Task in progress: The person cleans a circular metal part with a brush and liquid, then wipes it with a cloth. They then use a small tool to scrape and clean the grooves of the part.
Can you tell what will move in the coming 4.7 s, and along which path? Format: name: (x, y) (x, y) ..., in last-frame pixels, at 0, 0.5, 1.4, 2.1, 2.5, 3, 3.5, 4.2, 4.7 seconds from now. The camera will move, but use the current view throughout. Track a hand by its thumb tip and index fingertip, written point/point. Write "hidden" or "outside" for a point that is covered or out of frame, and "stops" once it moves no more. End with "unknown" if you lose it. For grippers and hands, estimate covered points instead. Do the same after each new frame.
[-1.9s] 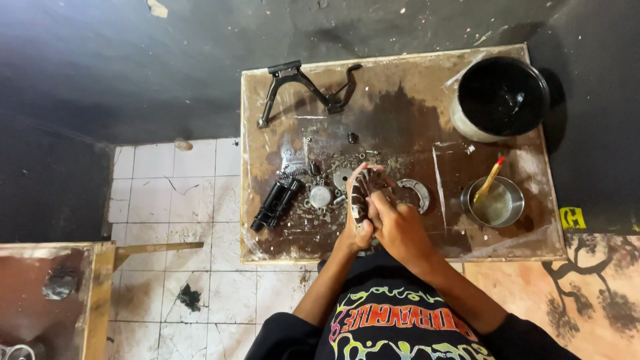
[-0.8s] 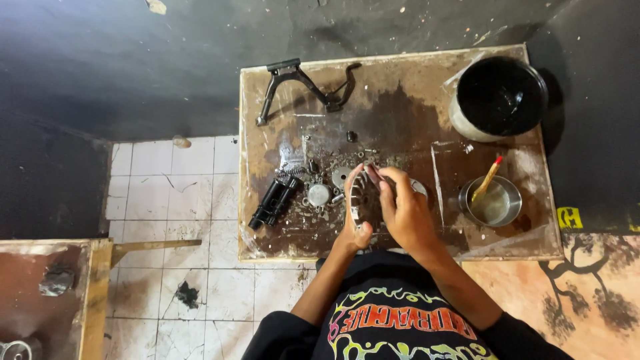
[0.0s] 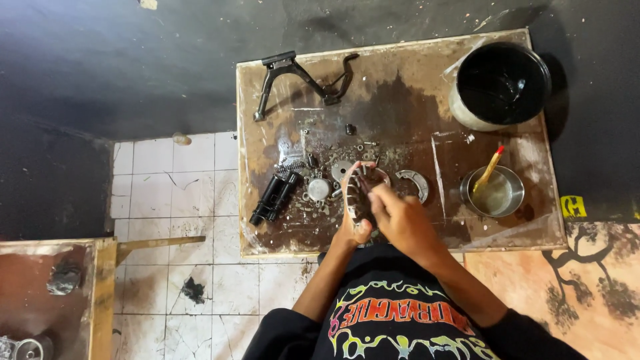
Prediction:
round finned metal pulley plate: (359, 197) (361, 196) (362, 198) (362, 200) (362, 204) (363, 206) (377, 208) (350, 191) (365, 177)
small thin reddish-brown scraping tool: (367, 184) (368, 169) (370, 182) hidden hidden (372, 189) (377, 189) (387, 187) (401, 166)
left hand: (368, 223)/(358, 165) (375, 223)/(366, 167) (383, 231)/(359, 171) (381, 229)/(357, 179) (379, 233)/(359, 186) (384, 236)/(358, 184) (396, 242)/(370, 186) (338, 202)/(360, 162) (350, 187)/(365, 174)
right hand: (374, 197)/(375, 197) (372, 191)/(373, 191) (372, 187)/(373, 193) (371, 188)/(374, 194) (370, 196)/(371, 201) (368, 196)/(367, 200) (386, 195)/(384, 203) (391, 198)/(391, 209) (391, 183)/(388, 185)

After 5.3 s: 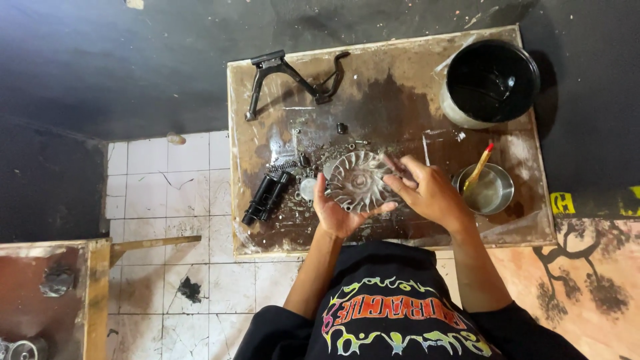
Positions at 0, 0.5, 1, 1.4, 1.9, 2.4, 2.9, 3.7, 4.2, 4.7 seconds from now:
round finned metal pulley plate: (360, 182) (358, 180) (351, 183) (352, 180) (355, 181) (353, 177) (350, 184) (345, 191) (348, 189) (350, 191)
small thin reddish-brown scraping tool: (392, 166) (360, 163) (353, 173) (358, 174) (359, 169) (353, 178) (352, 163) (337, 173) (345, 184) (352, 170)
left hand: (322, 173)/(366, 157) (353, 188)/(366, 145) (351, 193)/(357, 145) (351, 196)/(354, 144) (357, 195)/(360, 145) (350, 199)/(355, 146) (347, 196)/(353, 148) (345, 202)/(345, 154) (334, 200)/(341, 152) (353, 206)/(351, 157)
right hand: (391, 177)/(393, 169) (365, 176)/(369, 175) (360, 185)/(361, 189) (360, 186)/(363, 188) (363, 183)/(368, 182) (360, 193)/(363, 193) (360, 173)/(362, 165) (354, 194)/(347, 175) (363, 201)/(357, 188) (357, 183)/(361, 171)

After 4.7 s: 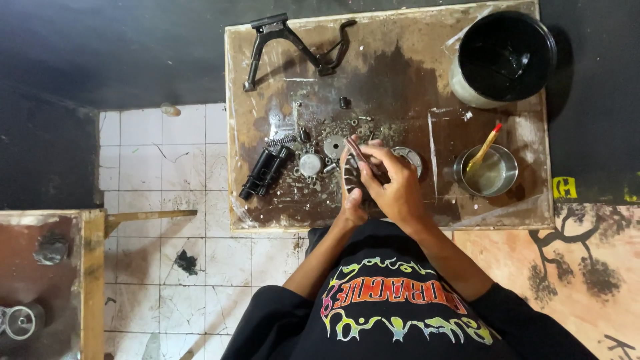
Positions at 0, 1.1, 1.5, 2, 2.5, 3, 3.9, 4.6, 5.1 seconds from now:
round finned metal pulley plate: (354, 175) (354, 177) (360, 174) (349, 165) (342, 157) (348, 156) (355, 183) (355, 187) (314, 166)
small thin reddish-brown scraping tool: (356, 153) (350, 156) (354, 150) (342, 145) (341, 145) (368, 125) (354, 149) (347, 154) (365, 164)
left hand: (357, 190)/(356, 140) (365, 191)/(363, 143) (370, 191)/(378, 157) (359, 183)/(360, 136) (356, 178)/(359, 154) (352, 181)/(351, 136) (373, 190)/(373, 154) (378, 188)/(356, 155) (321, 181)/(322, 159)
right hand: (362, 166)/(366, 154) (363, 176)/(357, 158) (368, 175)/(361, 154) (362, 171)/(351, 151) (359, 169)/(347, 148) (378, 147)/(374, 125) (370, 178)/(361, 155) (365, 180)/(354, 157) (378, 185)/(368, 162)

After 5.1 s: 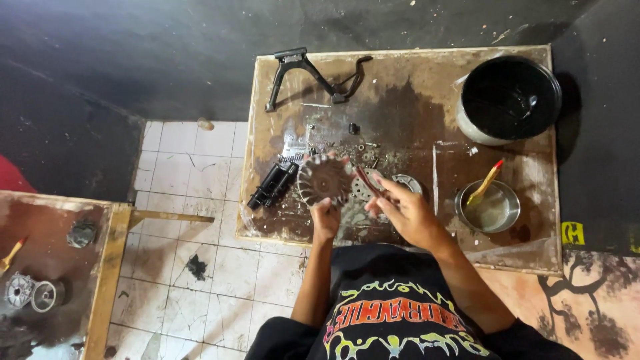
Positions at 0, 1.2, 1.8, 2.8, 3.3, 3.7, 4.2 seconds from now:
round finned metal pulley plate: (324, 183) (372, 204) (379, 205) (380, 200) (382, 202) (380, 204) (372, 203)
small thin reddish-brown scraping tool: (366, 182) (384, 187) (391, 190) (393, 188) (390, 193) (393, 192) (383, 192)
left hand: (328, 197)/(331, 178) (364, 189)/(366, 191) (371, 192)/(374, 193) (369, 190)/(371, 188) (372, 194)/(372, 192) (373, 193)/(375, 193) (365, 193)/(366, 189)
right hand: (377, 203)/(369, 181) (405, 189)/(390, 182) (419, 188)/(400, 187) (413, 186)/(399, 183) (410, 193)/(399, 191) (416, 189)/(403, 189) (403, 197)/(391, 190)

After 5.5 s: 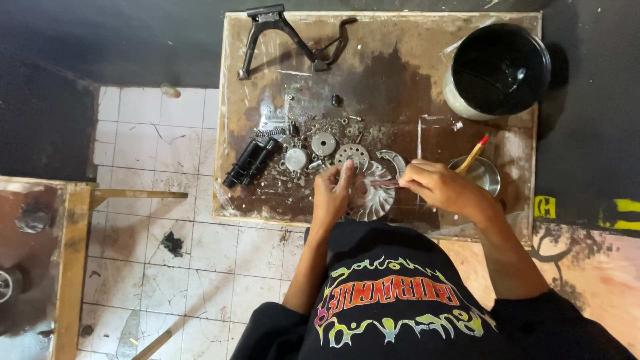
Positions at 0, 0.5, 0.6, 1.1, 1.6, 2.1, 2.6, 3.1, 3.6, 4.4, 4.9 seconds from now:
round finned metal pulley plate: (365, 191) (367, 186) (359, 183) (354, 154) (360, 170) (359, 184) (357, 182) (355, 185) (356, 188) (346, 177) (345, 175)
small thin reddish-brown scraping tool: (385, 184) (379, 180) (389, 176) (409, 135) (394, 144) (355, 152) (353, 156) (354, 159) (350, 162) (339, 169) (348, 158)
left hand: (352, 164)/(358, 176) (354, 160)/(357, 172) (342, 159)/(349, 166) (337, 165)/(335, 166) (334, 169)/(358, 155) (335, 172)/(367, 157) (350, 176)/(365, 148) (345, 178)/(357, 150) (348, 183)/(356, 154) (343, 181)/(352, 143) (354, 185)/(348, 148)
right hand: (401, 188)/(404, 183) (395, 187)/(396, 183) (408, 181)/(408, 179) (409, 154)/(402, 146) (400, 156)/(394, 158) (367, 169)/(364, 149) (362, 177)/(359, 157) (367, 170)/(363, 160) (362, 175)/(360, 164) (356, 186)/(349, 168) (360, 182)/(353, 158)

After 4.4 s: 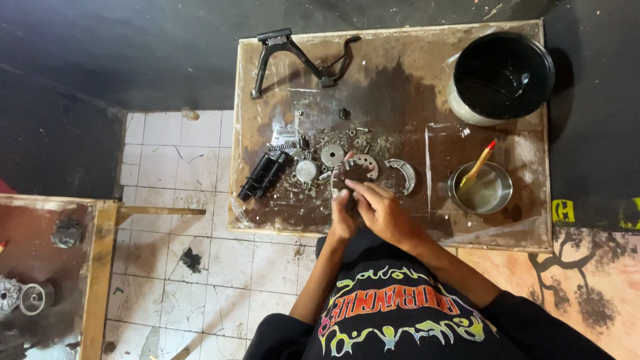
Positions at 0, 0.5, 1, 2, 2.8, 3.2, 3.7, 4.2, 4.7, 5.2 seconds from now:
round finned metal pulley plate: (349, 188) (348, 186) (345, 183) (346, 192) (334, 182) (346, 185) (353, 185) (357, 191) (352, 189) (343, 192)
small thin reddish-brown scraping tool: (342, 180) (350, 170) (364, 154) (347, 161) (351, 172) (355, 166) (356, 159) (356, 167) (352, 162) (349, 164)
left hand: (346, 192)/(354, 156) (356, 196)/(351, 162) (348, 194)/(340, 153) (340, 199)/(352, 163) (305, 177)/(346, 165) (350, 194)/(355, 153) (360, 196)/(364, 154) (359, 204)/(351, 155) (357, 203)/(361, 155) (342, 210)/(342, 155)
right hand: (359, 196)/(351, 179) (363, 193)/(355, 170) (373, 173)/(370, 153) (356, 184)/(351, 164) (367, 190)/(359, 175) (362, 186)/(359, 166) (367, 182)/(363, 160) (370, 184)/(361, 169) (364, 188)/(357, 167) (361, 184)/(354, 162)

